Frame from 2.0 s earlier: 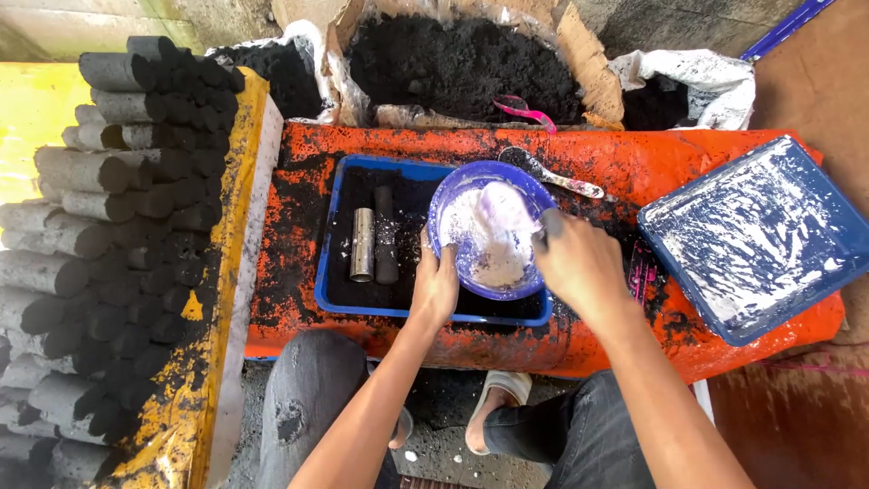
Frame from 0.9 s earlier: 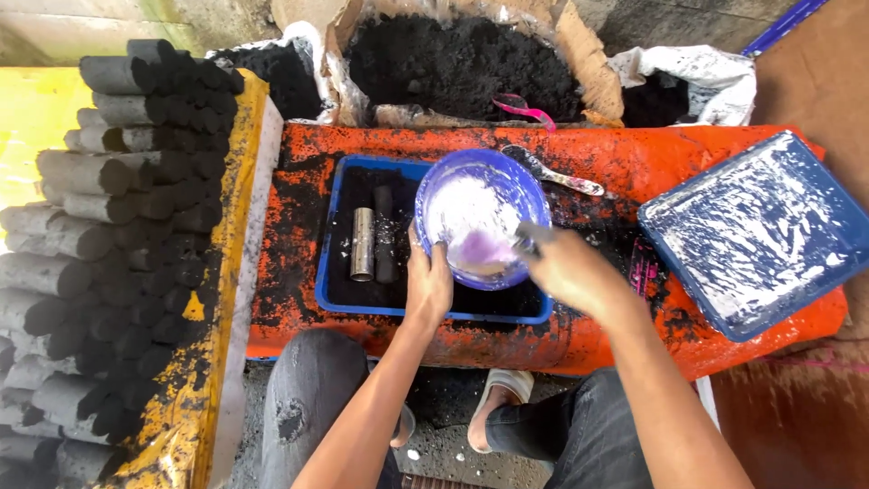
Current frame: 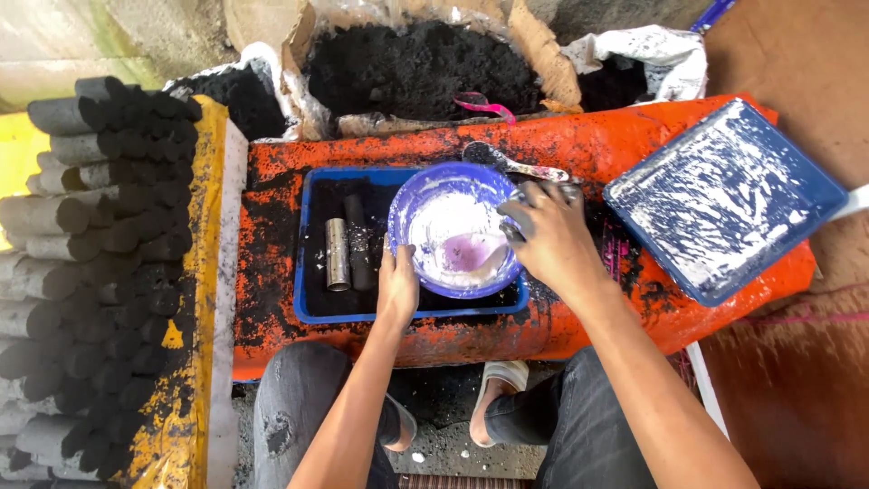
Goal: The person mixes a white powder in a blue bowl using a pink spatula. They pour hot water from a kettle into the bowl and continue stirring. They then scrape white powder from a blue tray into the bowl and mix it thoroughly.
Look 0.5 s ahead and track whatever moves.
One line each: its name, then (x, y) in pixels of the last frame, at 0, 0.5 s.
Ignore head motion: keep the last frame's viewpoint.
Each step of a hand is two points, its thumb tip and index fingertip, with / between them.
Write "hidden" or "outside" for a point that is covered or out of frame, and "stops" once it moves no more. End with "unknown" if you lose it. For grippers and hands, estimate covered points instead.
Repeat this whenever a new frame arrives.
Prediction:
blue bowl: (456, 230) (532, 356)
pink spatula: (497, 243) (554, 364)
left hand: (417, 242)/(409, 245) (469, 359)/(479, 347)
right hand: (510, 240)/(503, 215) (554, 348)/(539, 314)

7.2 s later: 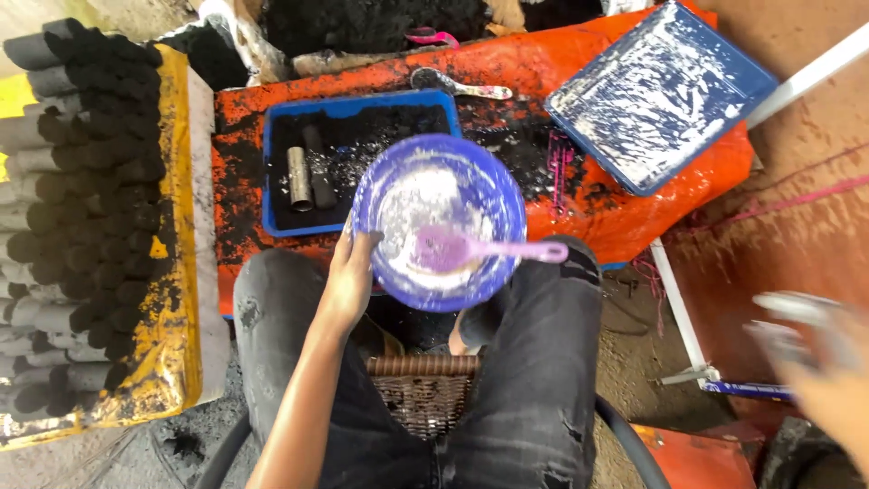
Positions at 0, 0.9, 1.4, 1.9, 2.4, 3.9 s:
blue bowl: (439, 223) (365, 128) (370, 136) (375, 130) (375, 134) (374, 139)
pink spatula: (482, 249) (417, 127) (371, 162) (390, 127) (417, 175) (411, 174)
left hand: (383, 229)/(376, 224) (327, 131)/(319, 133) (327, 142)/(319, 144) (334, 138)/(326, 128) (332, 154)/(323, 127) (331, 146)/(326, 136)
right hand: (692, 315)/(722, 293) (429, 149)/(424, 134) (388, 173)/(385, 173) (401, 146)/(401, 149) (430, 176)/(430, 181) (431, 184)/(424, 182)

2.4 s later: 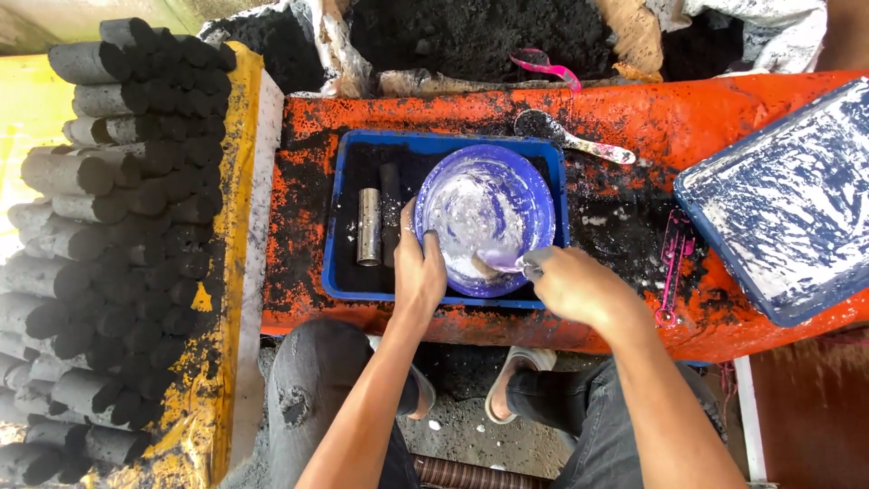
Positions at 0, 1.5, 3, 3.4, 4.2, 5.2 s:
pink spatula: (519, 266) (511, 264) (507, 211) (480, 239) (505, 249) (524, 266)
right hand: (541, 281)/(533, 278) (538, 289)/(526, 279) (520, 243)/(509, 204) (503, 261)/(484, 230) (528, 268)/(502, 232) (532, 288)/(526, 275)

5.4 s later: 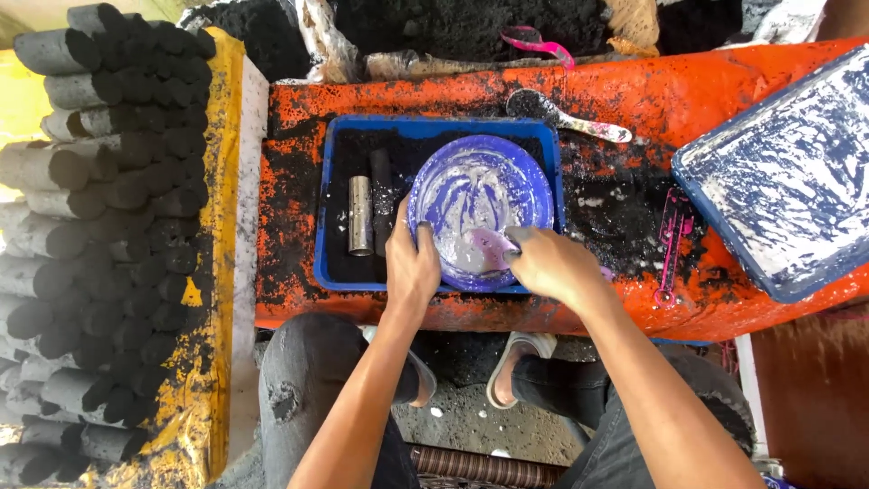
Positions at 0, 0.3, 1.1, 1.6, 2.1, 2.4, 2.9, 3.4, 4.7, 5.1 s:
pink spatula: (511, 249) (500, 249) (533, 202) (546, 202) (532, 231) (541, 208) (486, 242) (504, 207) (526, 193) (486, 200)
left hand: (419, 234)/(419, 193) (423, 231)/(421, 192) (430, 211)/(427, 190) (430, 208)/(426, 188) (429, 210)/(425, 189) (432, 213)/(426, 189) (421, 210)/(416, 194) (431, 210)/(427, 192) (439, 207)/(437, 185) (439, 210)/(435, 188)
right hand: (514, 261)/(507, 248) (504, 264)/(502, 249) (542, 221)/(533, 206) (560, 217)/(554, 212) (536, 239)/(547, 242) (553, 224)/(549, 205) (498, 255)/(492, 247) (520, 235)/(497, 199) (536, 212)/(522, 183) (502, 213)/(472, 193)

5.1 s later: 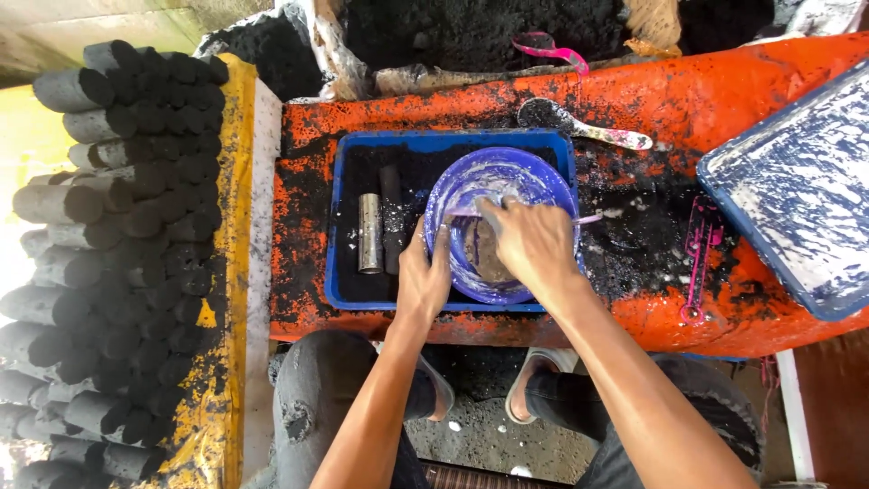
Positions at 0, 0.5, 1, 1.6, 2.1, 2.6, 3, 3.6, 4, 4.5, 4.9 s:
pink spatula: (494, 213) (548, 220) (545, 226) (532, 205) (526, 211) (542, 203) (514, 203) (492, 212) (485, 219) (486, 243) (530, 251)
right hand: (511, 227)/(480, 207) (555, 249)/(568, 195) (562, 256)/(559, 240) (557, 217)/(555, 225) (528, 229)/(530, 189) (558, 207)/(561, 199) (519, 202)/(528, 194) (508, 218)/(500, 195) (502, 230)/(494, 207) (488, 253)/(492, 234) (523, 265)/(522, 239)

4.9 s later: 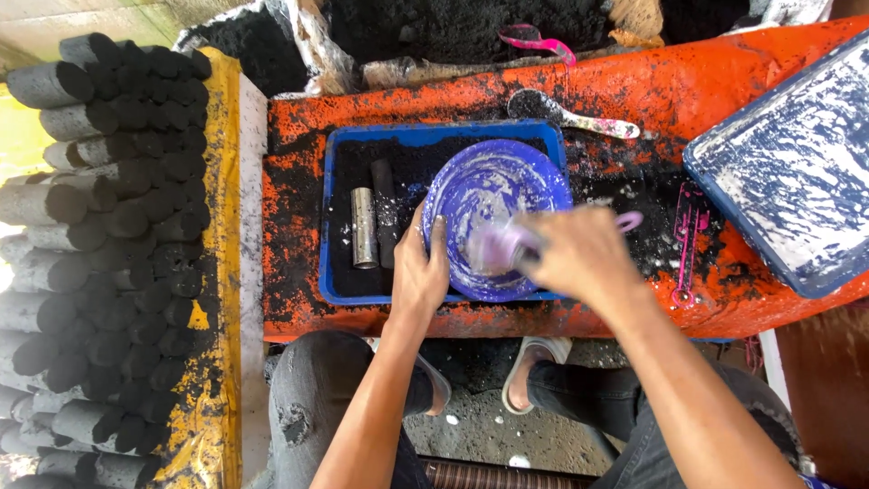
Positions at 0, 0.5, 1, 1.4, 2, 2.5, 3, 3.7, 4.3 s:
pink spatula: (527, 239) (532, 232) (551, 203) (541, 248) (536, 257) (539, 225) (512, 239) (513, 227) (524, 262)
right hand: (520, 253)/(518, 228) (543, 246)/(520, 223) (566, 220)/(543, 209) (552, 269)/(548, 261) (538, 262)/(545, 263) (525, 241)/(540, 241) (540, 260)/(519, 242) (528, 261)/(521, 252) (548, 288)/(541, 285)

